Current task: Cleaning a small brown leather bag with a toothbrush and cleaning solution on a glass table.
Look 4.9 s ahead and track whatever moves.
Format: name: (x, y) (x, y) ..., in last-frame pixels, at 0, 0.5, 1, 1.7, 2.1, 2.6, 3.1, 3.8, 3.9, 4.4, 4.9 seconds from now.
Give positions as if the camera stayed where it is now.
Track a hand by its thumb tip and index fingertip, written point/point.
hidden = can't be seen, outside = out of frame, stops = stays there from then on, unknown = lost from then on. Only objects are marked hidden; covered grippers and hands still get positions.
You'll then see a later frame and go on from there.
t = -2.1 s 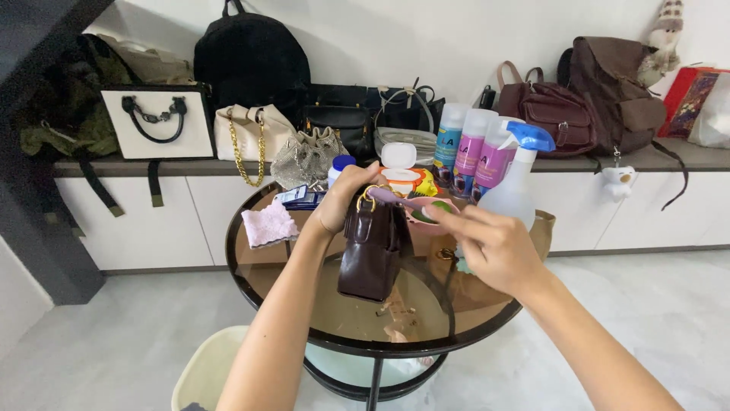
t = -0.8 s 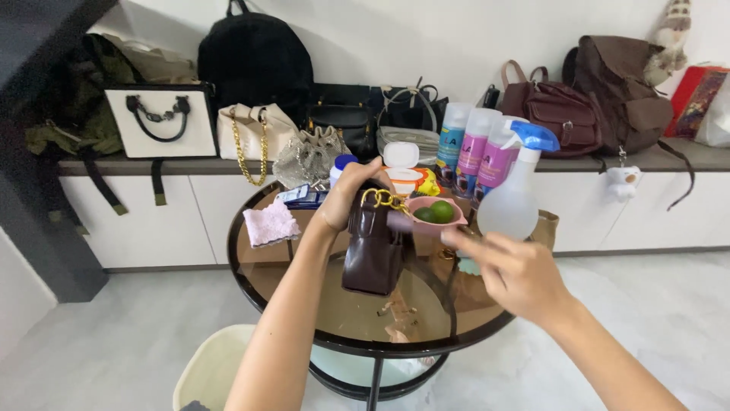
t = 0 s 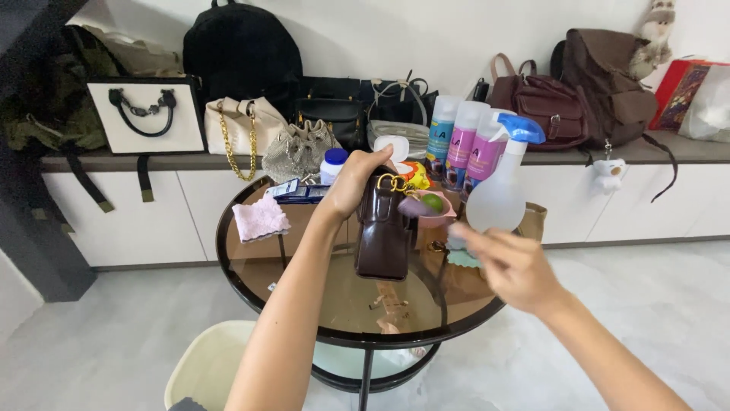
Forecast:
small dark brown leather bag: (384, 227) (398, 219) (408, 218) (408, 215) (415, 217) (396, 234) (405, 233) (391, 218) stops
purple toothbrush: (451, 225) (444, 230) (455, 223) (439, 206) (445, 197) (448, 226) (445, 225) (431, 244) (437, 245) (434, 223) (436, 227)
left hand: (395, 150)/(400, 189) (379, 124)/(411, 169) (381, 134)/(402, 186) (383, 130)/(397, 163) (399, 137)/(400, 170) (409, 157)/(405, 190) (402, 150)/(400, 198) (354, 132)/(387, 180) (364, 138)/(390, 185) (366, 138)/(386, 191) (365, 140)/(383, 191)
right hand: (480, 247)/(453, 233) (492, 252)/(452, 233) (495, 274)/(464, 224) (464, 252)/(442, 214) (468, 243)/(450, 205) (470, 268)/(452, 238) (462, 263)/(452, 230) (455, 288)/(439, 249) (462, 291)/(446, 250) (460, 264)/(442, 228) (462, 272)/(443, 235)

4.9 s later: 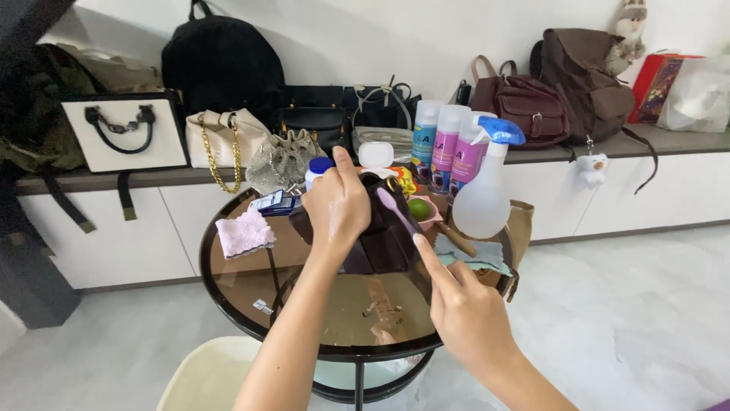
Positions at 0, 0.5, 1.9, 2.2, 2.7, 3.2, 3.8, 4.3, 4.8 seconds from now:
small dark brown leather bag: (373, 231) (360, 224) (367, 240) (362, 266) (347, 267) (356, 271) (355, 268) stops
purple toothbrush: (414, 234) (415, 240) (451, 199) (422, 237) (399, 297) (375, 243) (410, 265) (475, 237) (409, 260)
left hand: (338, 151)/(360, 201) (318, 140)/(343, 172) (332, 152)/(365, 182) (339, 187)/(368, 225) (341, 201)/(362, 235) (354, 207)/(381, 232) (356, 202)/(378, 236) (342, 203)/(366, 233) (341, 205)/(366, 239)
right hand: (442, 278)/(421, 242) (443, 276)/(419, 248) (477, 229)/(456, 210) (452, 258)/(425, 245) (447, 296)/(405, 297) (387, 274)/(369, 245) (426, 266)/(415, 255) (489, 241)/(481, 236) (427, 260)/(419, 256)

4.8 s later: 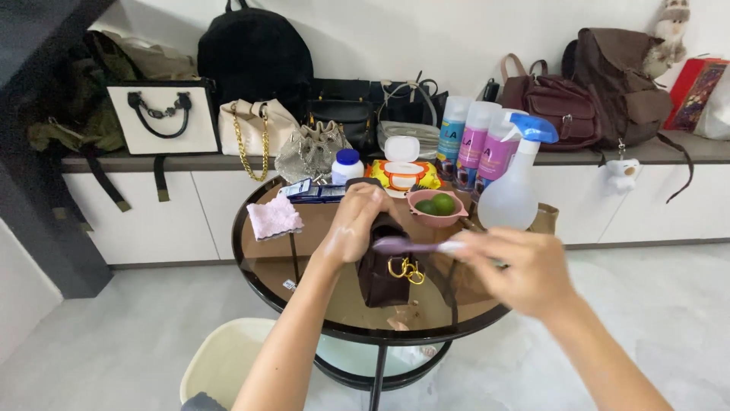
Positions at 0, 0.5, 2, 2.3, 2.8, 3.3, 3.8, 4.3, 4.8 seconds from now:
small dark brown leather bag: (383, 253) (380, 250) (379, 250) (380, 250) (376, 248) (376, 250) (378, 248) (395, 240) (394, 239)
purple toothbrush: (443, 248) (434, 249) (451, 251) (438, 253) (446, 253) (440, 241) (429, 246) (472, 224) (469, 233)
left hand: (379, 191)/(400, 226) (371, 191)/(391, 226) (370, 194)/(391, 229) (370, 195)/(389, 227) (359, 202)/(382, 231) (357, 201)/(386, 236) (354, 199)/(388, 234) (383, 195)/(422, 210) (393, 185)/(435, 201)
right hand: (460, 248)/(452, 245) (449, 250)/(444, 244) (460, 252)/(453, 244) (447, 253)/(439, 245) (455, 253)/(443, 244) (443, 244)/(435, 236) (439, 246)/(427, 236) (484, 230)/(482, 221) (481, 233)/(474, 230)

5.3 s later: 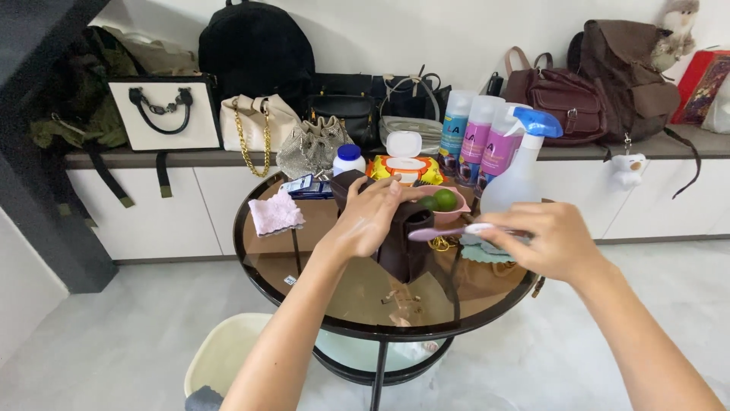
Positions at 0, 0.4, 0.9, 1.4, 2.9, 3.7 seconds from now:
small dark brown leather bag: (395, 231) (402, 234) (405, 235) (404, 235) (407, 236) (412, 234)
purple toothbrush: (471, 229) (488, 241) (471, 243) (462, 268) (471, 276) (501, 242)
left hand: (399, 185)/(437, 192) (415, 181)/(416, 208) (424, 180)/(413, 219) (418, 183)/(409, 222) (418, 188)/(402, 224) (424, 182)/(413, 220)
right hand: (484, 230)/(477, 228) (503, 244)/(493, 237) (489, 248)/(480, 240) (477, 270)/(476, 268) (487, 281)/(483, 272) (512, 251)/(507, 233)

